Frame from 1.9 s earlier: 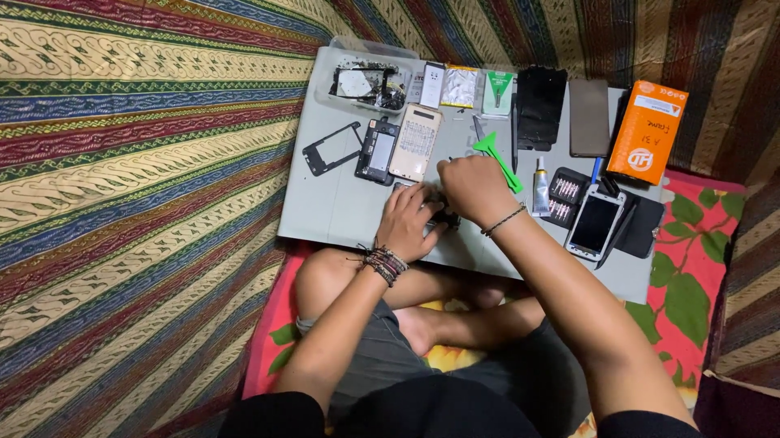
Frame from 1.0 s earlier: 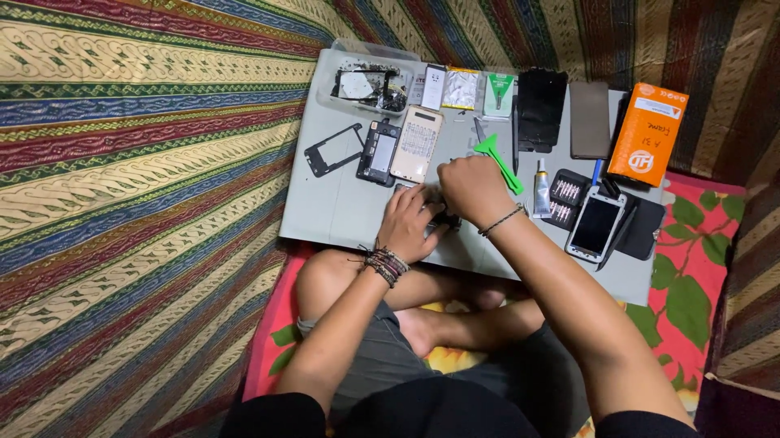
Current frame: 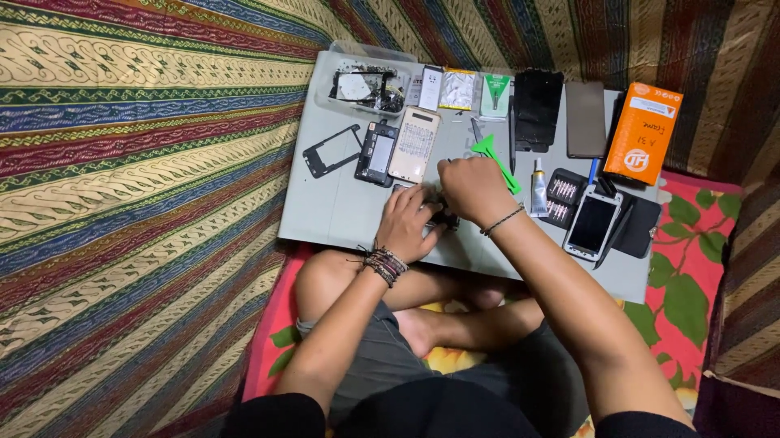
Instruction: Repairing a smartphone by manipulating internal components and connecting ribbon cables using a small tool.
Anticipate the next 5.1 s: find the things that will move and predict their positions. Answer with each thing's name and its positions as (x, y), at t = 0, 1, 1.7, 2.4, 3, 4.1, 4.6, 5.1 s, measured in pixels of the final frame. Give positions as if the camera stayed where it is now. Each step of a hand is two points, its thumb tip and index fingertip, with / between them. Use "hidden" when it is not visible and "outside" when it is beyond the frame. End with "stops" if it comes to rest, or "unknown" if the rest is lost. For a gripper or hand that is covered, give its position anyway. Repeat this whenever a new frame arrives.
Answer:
copper-colored precision screwdriver: hidden hidden (484, 210) (481, 214) (483, 215) (462, 201) (460, 201) hidden
right hand: (455, 178)/(453, 173) (453, 186)/(462, 182) (481, 208)/(484, 207) (478, 212)/(481, 211) (480, 211)/(484, 210) (462, 203)/(465, 199) (461, 204)/(466, 199) (451, 187)/(456, 187)

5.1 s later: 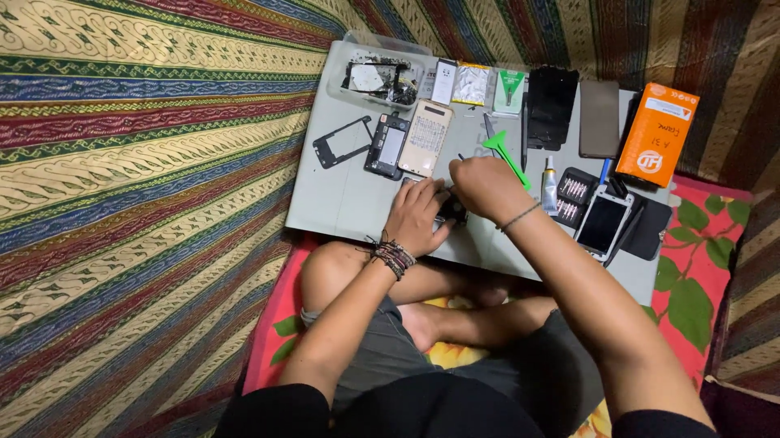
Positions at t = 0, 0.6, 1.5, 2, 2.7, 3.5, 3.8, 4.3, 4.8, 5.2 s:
copper-colored precision screwdriver: hidden hidden hidden hidden hidden hidden (482, 176) (480, 197) stops
right hand: (461, 180)/(466, 179) (461, 178)/(459, 173) (463, 177)/(464, 177) (459, 181)/(459, 178) (461, 181)/(461, 179) (464, 182)/(466, 182) (483, 183)/(481, 172) (483, 211)/(477, 204) stops

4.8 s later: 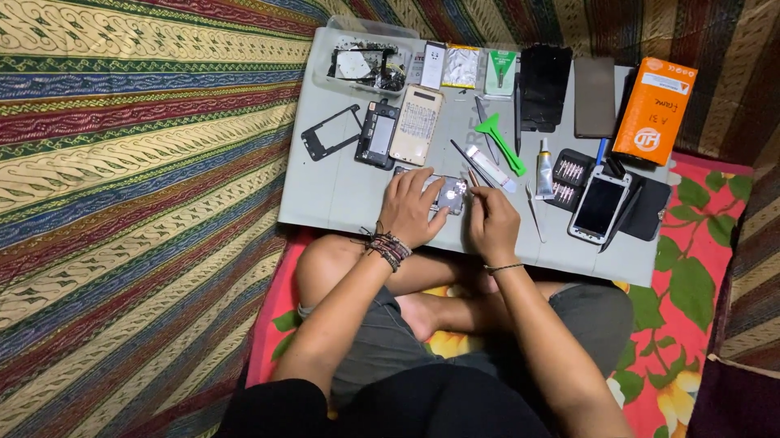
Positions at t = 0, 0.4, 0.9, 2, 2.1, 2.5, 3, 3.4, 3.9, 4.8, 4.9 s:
copper-colored precision screwdriver: (474, 184) (474, 184) (474, 184) (478, 182) (478, 181) (477, 184) (477, 183) (482, 200) (476, 219) (483, 217) (484, 215)
left hand: (448, 206)/(444, 177) (448, 206)/(443, 179) (446, 206)/(440, 177) (423, 158)/(420, 157) (423, 155)/(419, 158) (425, 153)/(420, 152) (416, 146)/(412, 152) (405, 166)/(413, 172) (432, 187)/(438, 190) (440, 196)/(444, 202) (443, 198)/(447, 203)
right hand: (479, 198)/(472, 192) (479, 197)/(472, 191) (479, 198)/(472, 193) (478, 199)/(468, 191) (478, 200)/(468, 191) (477, 201)/(467, 192) (478, 200)/(469, 190) (479, 205)/(480, 186) (471, 226)/(465, 213) (490, 221)/(476, 215) (495, 218)/(480, 211)

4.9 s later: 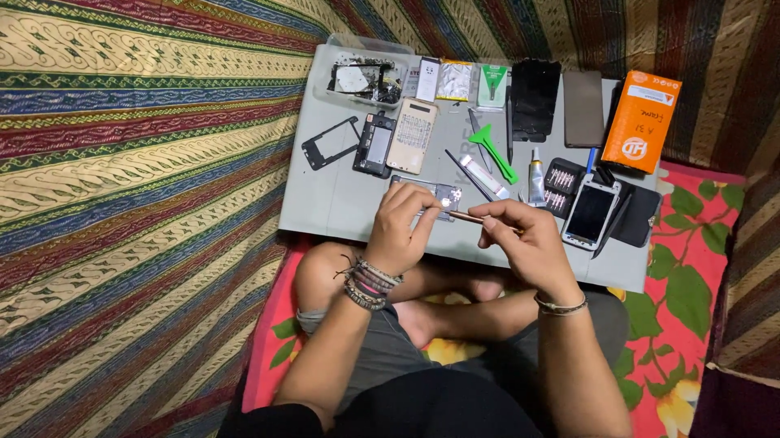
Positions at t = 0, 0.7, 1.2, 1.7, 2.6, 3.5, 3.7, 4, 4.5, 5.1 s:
copper-colored precision screwdriver: (478, 221) (490, 204) (493, 204) (496, 192) (476, 187) (463, 184) (461, 187) (461, 187) (463, 191) (462, 196)
left hand: (438, 206)/(442, 211) (439, 205)/(443, 209) (437, 206)/(442, 200) (449, 211)/(454, 193) (448, 211)/(455, 196) (447, 211)/(450, 199) (447, 213)/(451, 202) (447, 214)/(453, 201) (449, 218)/(452, 206) (448, 225)/(447, 213)
right hand: (489, 225)/(474, 218) (485, 203)/(505, 186) (492, 199)/(513, 178) (498, 192)/(509, 173) (477, 188)/(473, 167) (469, 182)/(481, 178) (469, 174)/(480, 177) (468, 175)/(479, 170) (470, 182)/(484, 176) (473, 190)/(484, 183)

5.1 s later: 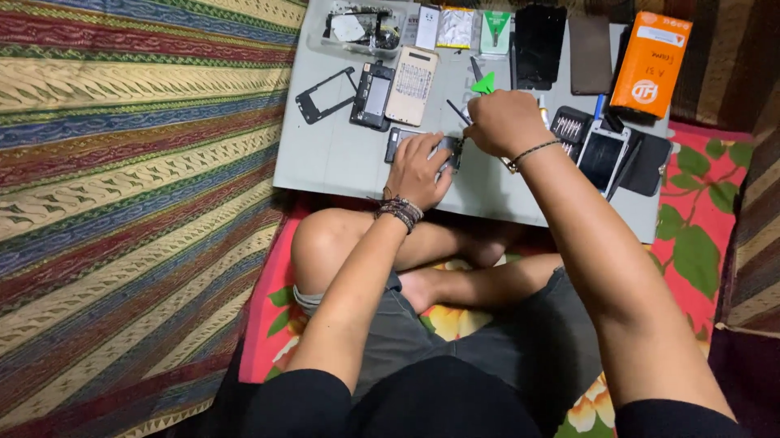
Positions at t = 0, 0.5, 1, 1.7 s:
copper-colored precision screwdriver: (463, 139) (471, 119) stops
left hand: (450, 167)/(448, 154) (448, 160)/(448, 146) (438, 152)/(437, 127) (402, 109)/(400, 99)

